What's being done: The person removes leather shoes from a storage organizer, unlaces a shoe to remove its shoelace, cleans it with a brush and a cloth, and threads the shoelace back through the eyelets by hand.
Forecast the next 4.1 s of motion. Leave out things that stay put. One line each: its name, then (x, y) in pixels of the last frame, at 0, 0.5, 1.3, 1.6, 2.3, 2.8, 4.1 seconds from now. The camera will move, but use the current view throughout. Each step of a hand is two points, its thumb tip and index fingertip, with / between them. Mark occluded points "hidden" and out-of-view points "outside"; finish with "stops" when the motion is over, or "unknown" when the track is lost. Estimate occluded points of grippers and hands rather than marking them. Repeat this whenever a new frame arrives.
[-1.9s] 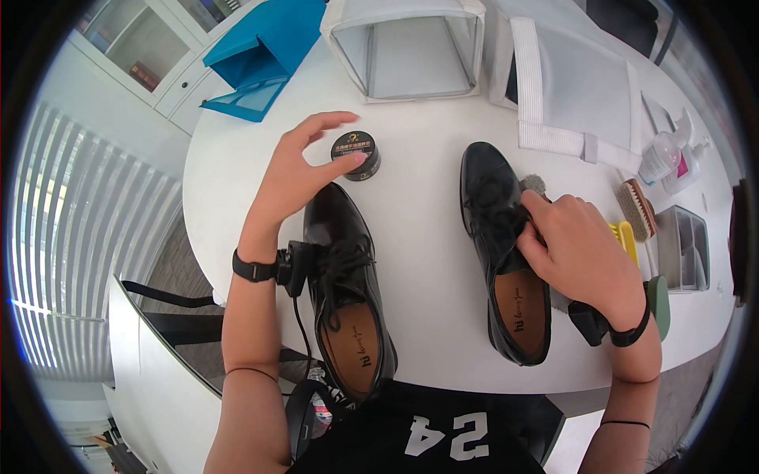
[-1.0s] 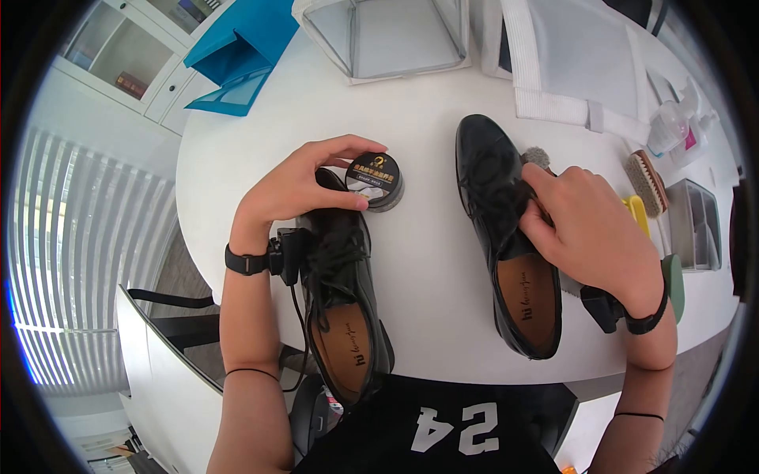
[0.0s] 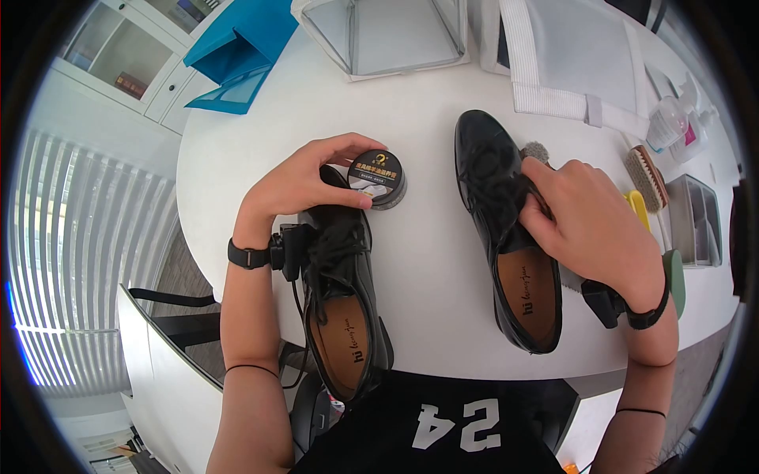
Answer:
round black shoe polish tin: (377, 179) (376, 179) (379, 180) (379, 180) (381, 178) (381, 167) (338, 126)
left hand: (374, 207)/(383, 153) (370, 209)/(384, 154) (374, 208)/(388, 151) (373, 210)/(389, 150) (372, 206)/(392, 147) (373, 188)/(387, 138) (336, 139)/(337, 104)
right hand: (539, 203)/(544, 191) (548, 331)/(553, 329) (479, 467)/(485, 460) (472, 461)/(480, 454) (476, 464)/(479, 455) (486, 453)/(493, 442) (498, 342)/(524, 338)

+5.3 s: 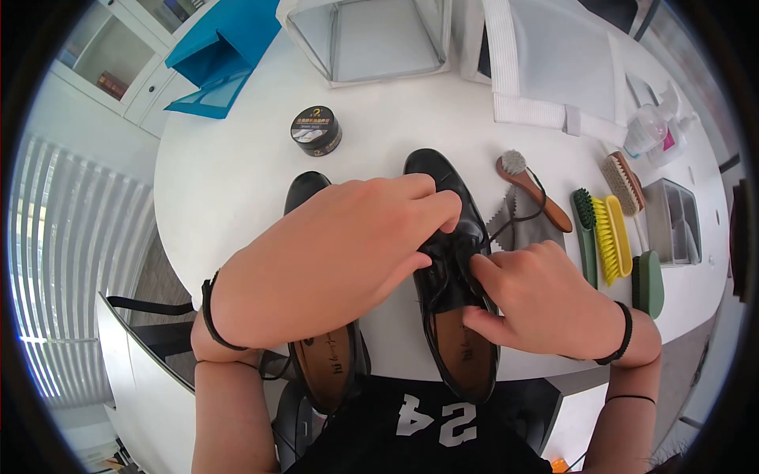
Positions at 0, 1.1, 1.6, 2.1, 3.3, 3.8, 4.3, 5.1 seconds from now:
left hand: (423, 258)/(433, 233) (423, 253)/(417, 243) stops

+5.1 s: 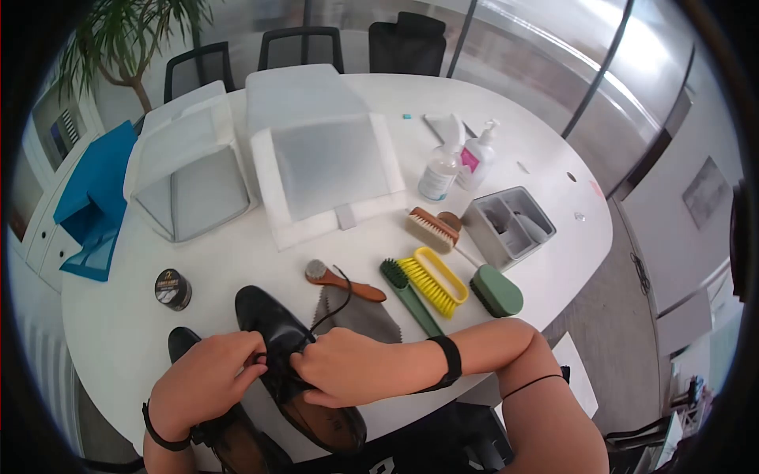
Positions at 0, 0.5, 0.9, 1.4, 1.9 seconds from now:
black shoelace: (285, 351) (291, 350) (344, 310) (359, 305) (281, 354)
left hand: (262, 374)/(256, 361) (261, 373)/(254, 361) (256, 375)/(252, 361) (268, 364)/(262, 356) (244, 386)/(246, 350)

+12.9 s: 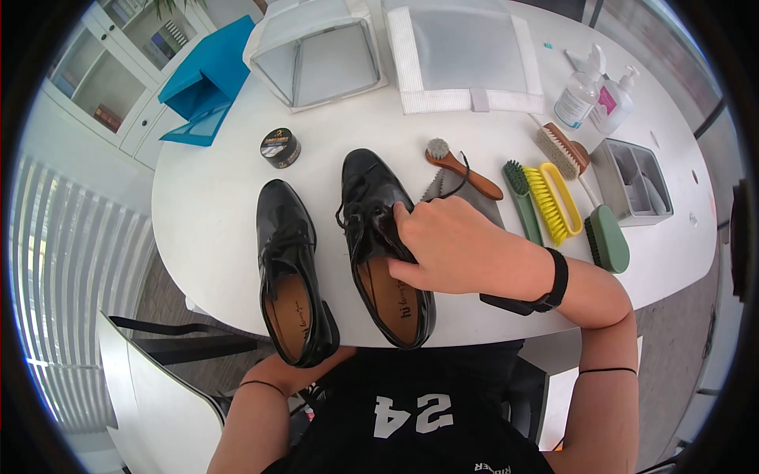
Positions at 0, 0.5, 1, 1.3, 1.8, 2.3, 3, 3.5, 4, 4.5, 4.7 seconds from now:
right hand: (396, 261)/(407, 210) (396, 262)/(410, 214) (396, 263)/(408, 212) (399, 263)/(420, 216) (384, 262)/(415, 208) (398, 270)/(421, 247) (394, 281)/(427, 255) (390, 285)/(448, 251) stops

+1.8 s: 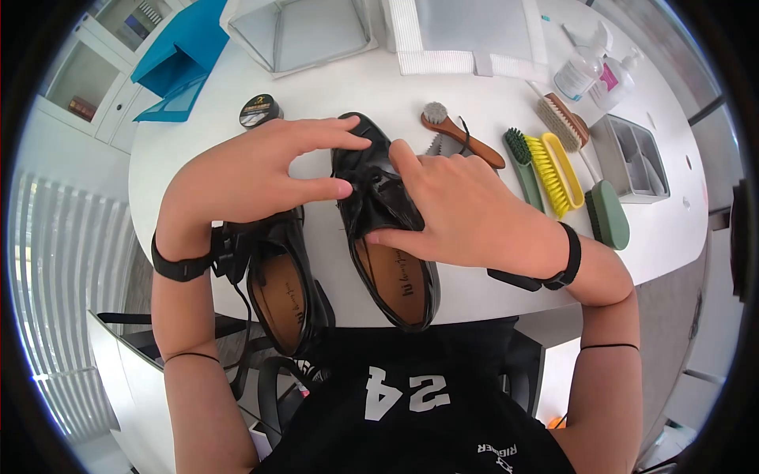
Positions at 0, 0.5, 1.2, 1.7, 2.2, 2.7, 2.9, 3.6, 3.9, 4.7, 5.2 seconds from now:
black leather shoe: (382, 217) (373, 212) (371, 201) (374, 206) stops
left hand: (337, 184)/(355, 141) (343, 247)/(358, 166) (347, 251)/(359, 171) (348, 250)/(357, 169) (355, 244)/(355, 167) (354, 242)/(356, 170) (354, 242)/(354, 173) (353, 242)/(350, 174) stops
right hand: (383, 236)/(416, 175) (397, 244)/(422, 219) (394, 256)/(428, 226) (390, 261)/(451, 222) (388, 256)/(443, 218) (389, 259)/(445, 221) (389, 258)/(444, 220) stops

